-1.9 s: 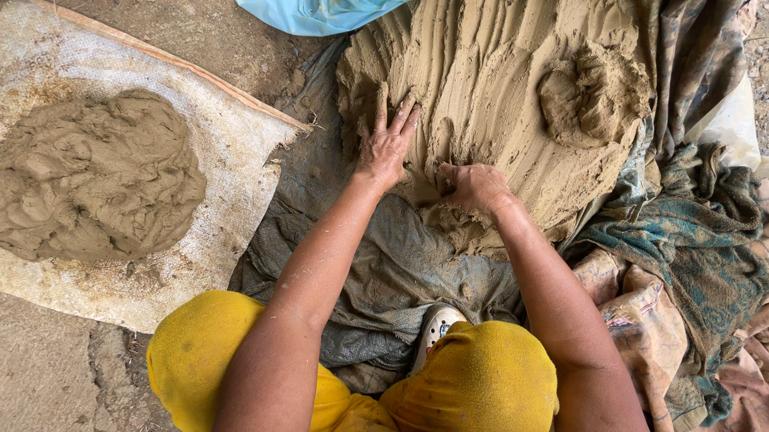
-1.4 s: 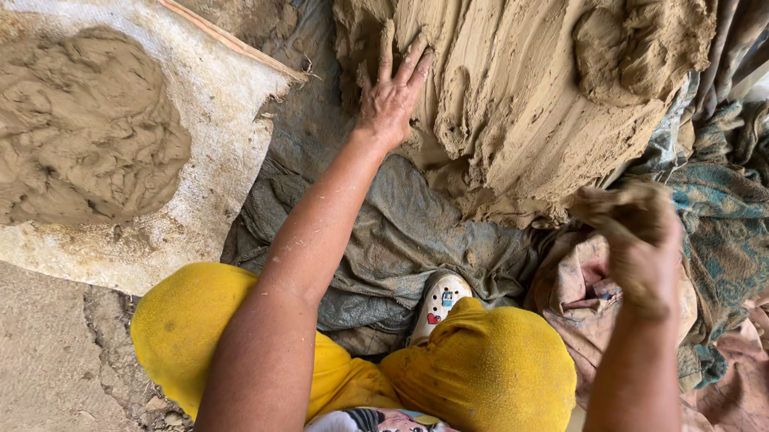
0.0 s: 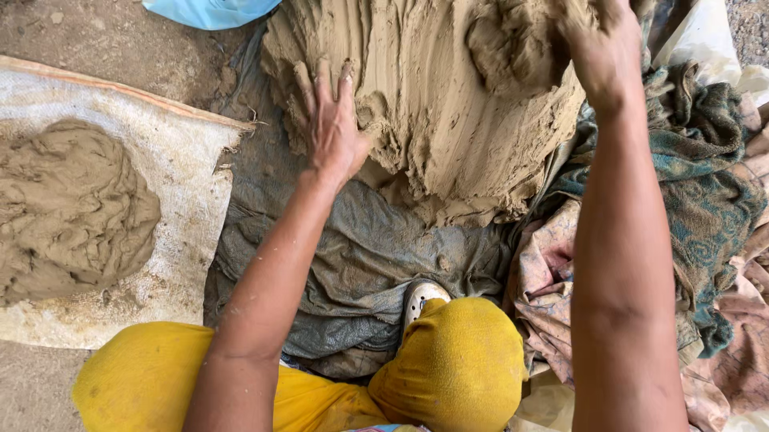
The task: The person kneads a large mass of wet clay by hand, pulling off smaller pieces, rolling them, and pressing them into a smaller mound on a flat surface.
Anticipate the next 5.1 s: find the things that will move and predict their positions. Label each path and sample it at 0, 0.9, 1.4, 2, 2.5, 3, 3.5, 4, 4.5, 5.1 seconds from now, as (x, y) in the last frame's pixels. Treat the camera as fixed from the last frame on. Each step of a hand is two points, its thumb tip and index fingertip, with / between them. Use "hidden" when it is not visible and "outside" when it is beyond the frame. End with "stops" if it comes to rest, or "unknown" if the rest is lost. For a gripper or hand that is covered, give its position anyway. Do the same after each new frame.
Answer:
lump of wet clay: (519, 46) (452, 87) (446, 72) (443, 68) (443, 68) (430, 76) stops
left hand: (366, 131)/(349, 76) (436, 146)/(404, 70) (445, 105)/(404, 41) (400, 78)/(400, 29) (362, 117)/(340, 76) (386, 136)/(344, 76) (373, 172)/(355, 112) (364, 174)/(354, 115) (372, 171)/(360, 113) (375, 172)/(352, 113)
right hand: (564, 23)/outside (469, 105)/(481, 63) unknown

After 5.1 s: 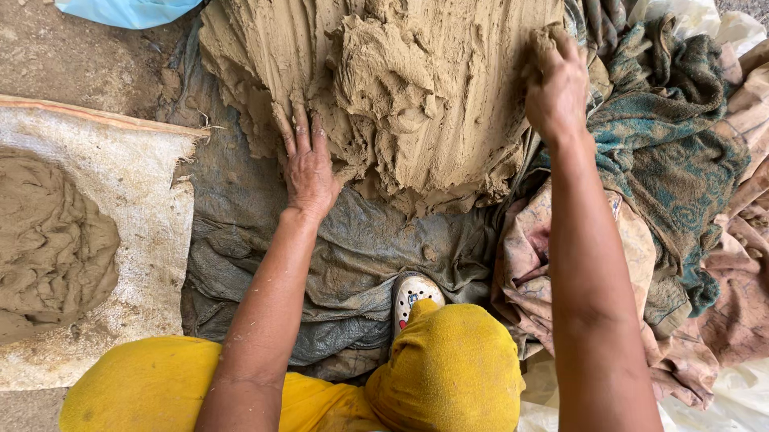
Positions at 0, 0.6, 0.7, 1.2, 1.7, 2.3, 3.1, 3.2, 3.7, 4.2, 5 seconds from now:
left hand: (345, 172)/(312, 113) (330, 169)/(317, 112) (335, 172)/(317, 114) (338, 176)/(310, 120) (339, 172)/(318, 119) (323, 156)/(308, 107) (330, 171)/(305, 117) (332, 168)/(301, 113) (324, 174)/(300, 120) (323, 173)/(298, 120) (331, 168)/(303, 116)
right hand: (539, 68)/(533, 44) (544, 64)/(520, 50) (537, 100)/(507, 71) (564, 1)/outside (553, 3)/outside (484, 162)/(473, 157) (498, 93)/(503, 90) (532, 93)/(532, 80) (532, 90)/(526, 85) (537, 90)/(523, 76) unknown

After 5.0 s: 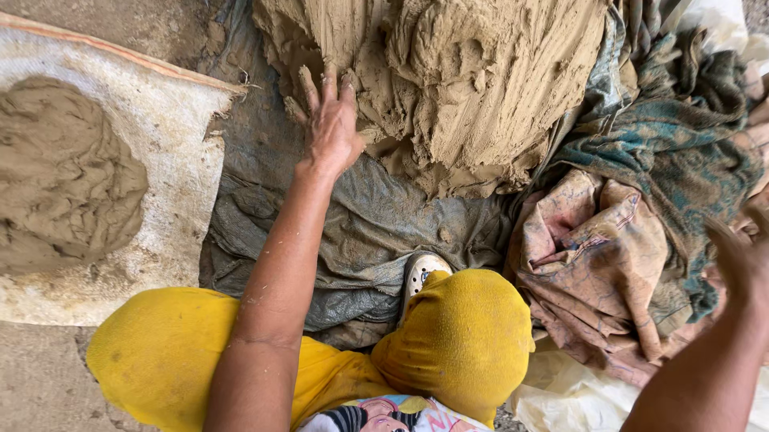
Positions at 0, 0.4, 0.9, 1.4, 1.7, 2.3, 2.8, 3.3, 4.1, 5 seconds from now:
lump of wet clay: (442, 41) (442, 41) (505, 124) (497, 70) (517, 11) (500, 52) (510, 27) (509, 18) (510, 34) (491, 92)
left hand: (363, 135)/(343, 79) (370, 1)/outside (448, 153)/(426, 73) (456, 97)/(458, 21) (459, 24)/(453, 24) (471, 64)/(475, 15) (485, 104)/(459, 20) (456, 46)/outside (445, 16)/(456, 2) (473, 123)/(445, 39)

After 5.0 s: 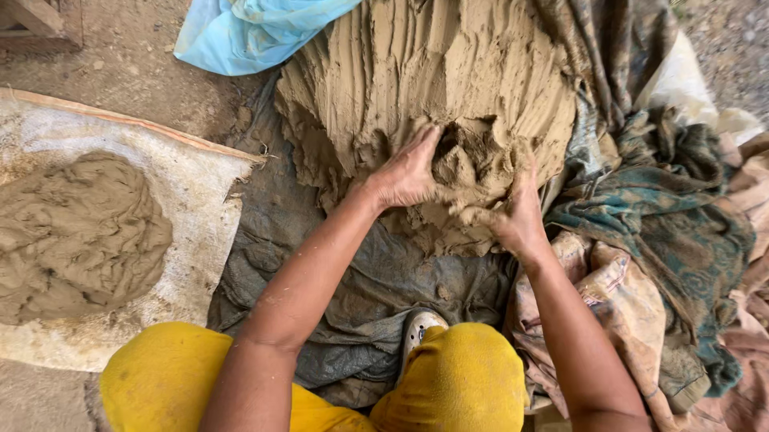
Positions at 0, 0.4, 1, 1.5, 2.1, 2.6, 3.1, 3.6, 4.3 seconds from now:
lump of wet clay: (471, 162) (482, 130) (472, 179) (485, 98) (464, 169) (475, 127) (467, 152) (469, 137) (472, 114)
left hand: (456, 188)/(433, 117) (434, 150)/(440, 106) (438, 200)/(453, 124) (437, 114)/(445, 84) (436, 197)/(456, 127) (455, 165)/(453, 84) (432, 132)/(462, 109) (441, 167)/(456, 95) (442, 123)/(460, 85)
right hand: (479, 213)/(525, 145) (500, 154)/(510, 120) (484, 209)/(517, 144) (494, 117)/(505, 101) (459, 197)/(500, 151) (495, 166)/(507, 102) (471, 167)/(495, 133) (466, 190)/(504, 121) (491, 123)/(492, 107)

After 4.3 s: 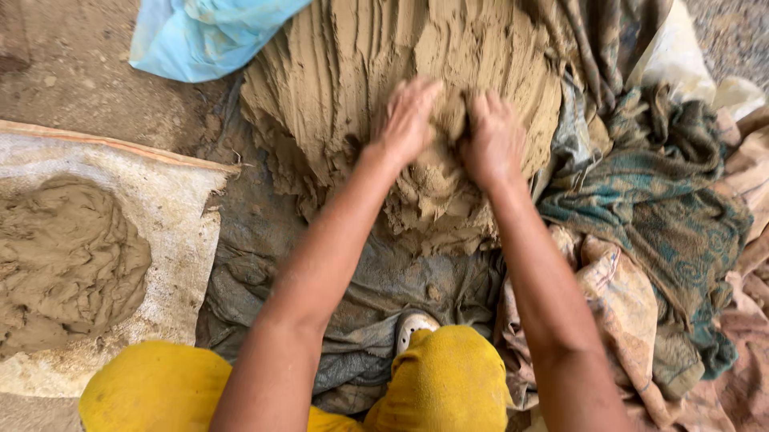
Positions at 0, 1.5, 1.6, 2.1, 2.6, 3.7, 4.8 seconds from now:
lump of wet clay: (449, 118) (425, 159) (421, 146) (433, 204) (439, 102) (447, 87) (444, 92)
left hand: (419, 129)/(435, 87) (423, 213)/(454, 168) (430, 193)/(434, 150) (410, 232)/(384, 166) (396, 114)/(386, 67) (377, 102)/(378, 61) (383, 100)/(381, 65)
right hand: (471, 126)/(470, 109) (504, 225)/(513, 197) (513, 195)/(522, 175) (440, 237)/(476, 179) (476, 132)/(480, 101) (392, 221)/(419, 180) (399, 236)/(410, 209)

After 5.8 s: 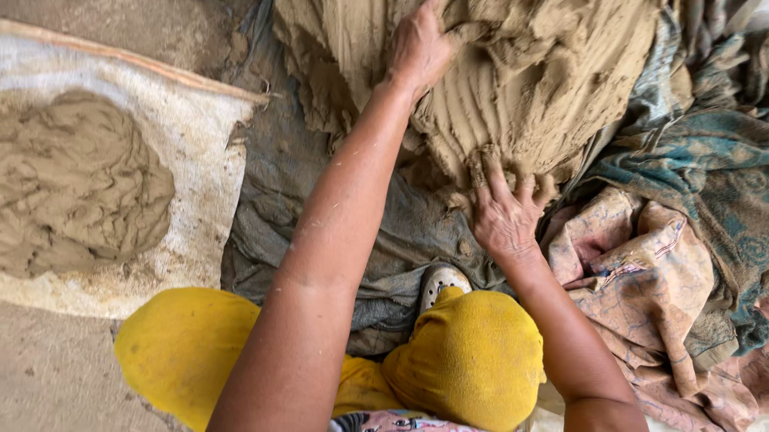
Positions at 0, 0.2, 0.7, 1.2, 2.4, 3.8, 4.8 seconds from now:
lump of wet clay: (511, 26) (518, 18) (489, 98) (476, 127) (496, 37) (475, 138) (472, 157)
left hand: (440, 37)/outside (440, 32)/outside (436, 140)/(425, 66) (430, 139)/(442, 85) (437, 48)/(449, 17) (424, 139)/(448, 106) (417, 194)/(393, 147)
right hand: (455, 190)/(477, 157) (523, 147)/(534, 141) (510, 143)/(543, 55) (481, 159)/(526, 99) (545, 70)/(549, 36) (484, 171)/(471, 146) (541, 202)/(567, 182)

